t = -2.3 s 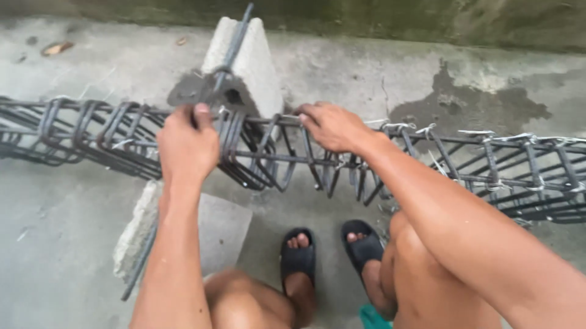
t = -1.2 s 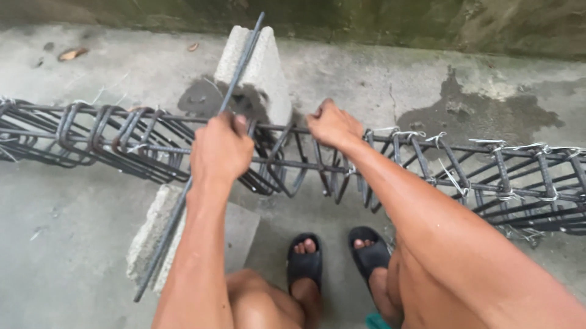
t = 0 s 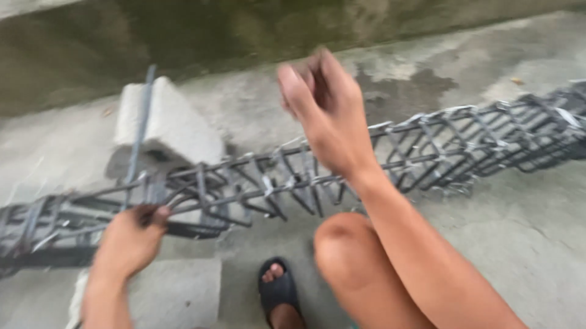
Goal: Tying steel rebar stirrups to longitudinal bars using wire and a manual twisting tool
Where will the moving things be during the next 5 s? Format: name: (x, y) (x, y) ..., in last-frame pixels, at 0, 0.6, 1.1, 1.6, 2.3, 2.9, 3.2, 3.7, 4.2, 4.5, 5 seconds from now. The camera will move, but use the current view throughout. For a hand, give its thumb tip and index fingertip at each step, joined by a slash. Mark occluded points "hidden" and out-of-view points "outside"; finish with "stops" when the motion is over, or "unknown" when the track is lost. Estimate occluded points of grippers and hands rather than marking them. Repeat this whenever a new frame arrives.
rebar twisting hook with loop handle: (156, 212) (147, 224) (158, 248) (182, 295) (246, 307) (230, 290) (257, 300) (281, 316) (282, 326) outside outside
short piece of silver tie wire: hidden hidden hidden (408, 232) (302, 241) (213, 309) (193, 202) (161, 195) (155, 199) (157, 200) hidden
left hand: (163, 214)/(160, 219) (160, 230)/(139, 244) unknown
right hand: (286, 80)/(310, 95) (429, 277)/(431, 281) (401, 239)/(397, 229) (408, 237)/(407, 233) (329, 275)/(323, 246) (216, 311)/(216, 300) (199, 205)/(205, 208) (165, 198)/(172, 196) (165, 207)/(165, 199) (180, 215)/(176, 205) (189, 199)/(184, 205)

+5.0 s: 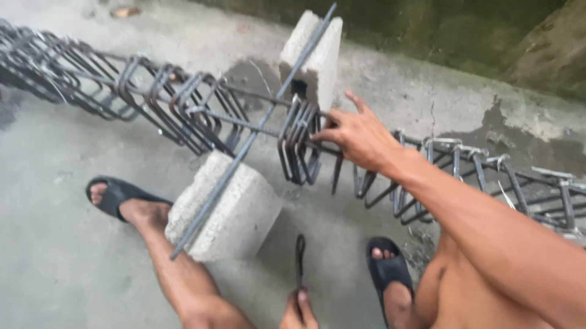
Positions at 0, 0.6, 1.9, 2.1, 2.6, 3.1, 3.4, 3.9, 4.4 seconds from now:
rebar twisting hook with loop handle: (300, 274) (282, 147) (280, 133) (283, 152) (274, 143) (280, 126) (276, 149) (265, 130) (294, 150)
left hand: (293, 277)/(278, 261) (287, 203)/(271, 173) (280, 189)/(270, 167) (277, 196)/(270, 173) (272, 189)/(262, 168) (275, 188)/(265, 161) (271, 194)/(262, 172) (269, 191)/(257, 170) (281, 195)/(274, 174)
right hand: (332, 136)/(323, 140) (338, 138)/(309, 139) stops

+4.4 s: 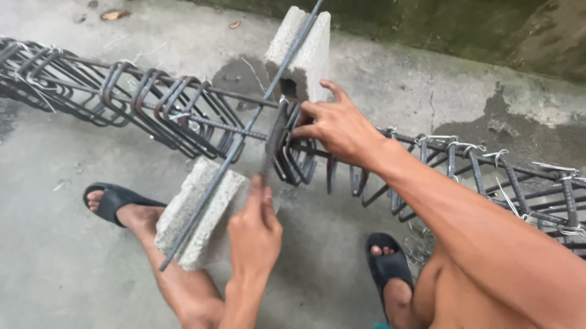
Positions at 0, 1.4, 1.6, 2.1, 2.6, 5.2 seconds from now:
rebar twisting hook with loop handle: (272, 151) (241, 139) (261, 155) (247, 149) (270, 227) (217, 314)
short piece of silver tie wire: hidden hidden hidden hidden (303, 120) (314, 226)
left hand: (262, 199)/(253, 177) (250, 198)/(235, 178) (259, 196)/(251, 177) (254, 199)/(241, 179) (290, 248)/(287, 254) outside
right hand: (315, 127)/(293, 136) (313, 122)/(292, 132) (313, 120)/(291, 132) (311, 124)/(292, 132) (314, 118)/(303, 118) (292, 200)/(306, 209)

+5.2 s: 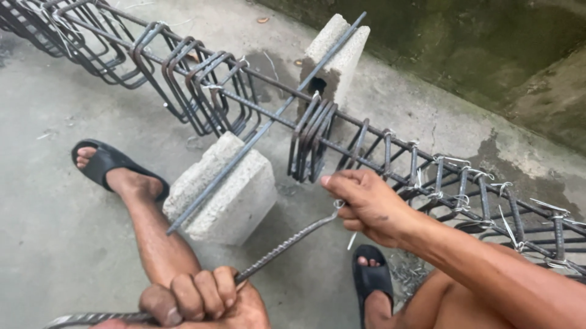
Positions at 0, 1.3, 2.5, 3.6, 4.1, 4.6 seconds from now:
rebar twisting hook with loop handle: (249, 271) (333, 237) (319, 225) (278, 234) (268, 228) (275, 245)
short piece of silver tie wire: (342, 210) (324, 189) (341, 200) (319, 223) (314, 223) (306, 207)
left hand: (118, 328)/(176, 324) (340, 240)/(328, 206) (338, 222)/(341, 225) (296, 216)/(306, 213) (277, 197)/(300, 213) (292, 219)/(301, 211)
right hand: (326, 181)/(336, 193) (332, 168)/(328, 186) (330, 163)/(334, 180) (317, 185)/(341, 223) (325, 181)/(326, 229) (330, 181)/(318, 189)

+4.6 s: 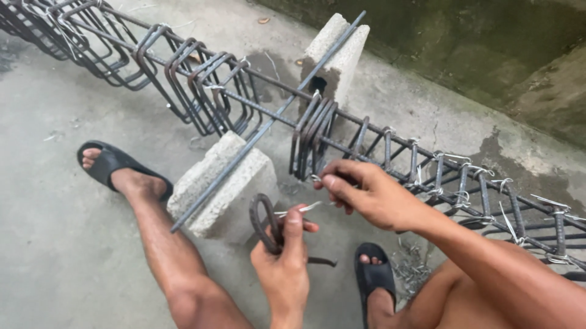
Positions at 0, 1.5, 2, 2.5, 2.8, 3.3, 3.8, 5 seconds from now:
rebar twisting hook with loop handle: (277, 245) (294, 289) (294, 290) (303, 298) (305, 301) (306, 303) (315, 294) (305, 150)
short piece of silver tie wire: (307, 207) (354, 141) (348, 142) (336, 150) (345, 160) (360, 149) (351, 149) (364, 137)
left hand: (293, 219)/(302, 211) (304, 285)/(305, 288) (309, 292)/(311, 290) (320, 305)/(317, 298) (326, 308)/(321, 303) (306, 316)/(324, 299) (322, 328)/(318, 305) (282, 188)/(276, 172)
right hand: (330, 181)/(319, 189) (349, 146)/(347, 149) (354, 139)/(355, 140) (349, 148)/(349, 149) (353, 153)/(360, 160) (364, 136)/(372, 148) (348, 152)/(358, 153) (369, 135)/(366, 133)

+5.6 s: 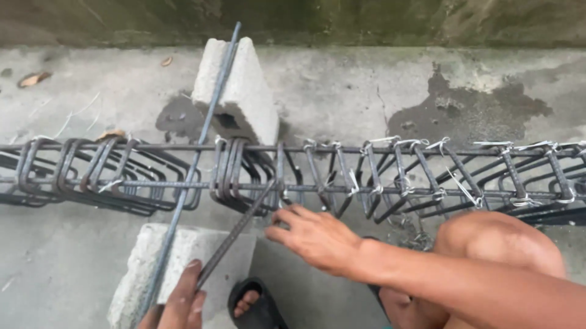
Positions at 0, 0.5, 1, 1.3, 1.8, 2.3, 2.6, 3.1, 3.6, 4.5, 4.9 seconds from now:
rebar twisting hook with loop handle: (229, 239) (225, 246) (223, 251) (221, 254) (234, 257) (245, 273) (221, 279) (194, 294) (206, 274) (224, 271) (225, 270)
short piece of silver tie wire: (283, 196) (283, 199) (284, 197) (283, 198) (283, 197) (276, 209) (274, 199) (293, 203) (279, 196) (280, 203) (275, 196)
right hand: (290, 240)/(270, 231) (285, 238)/(279, 230) (279, 237)/(276, 229) (277, 236)/(271, 228) (277, 223)/(289, 200) (285, 228)/(266, 195) (289, 219)/(286, 200) (311, 208)/(318, 201) (287, 223)/(278, 215) (301, 214)/(286, 214) (279, 199)/(268, 201)

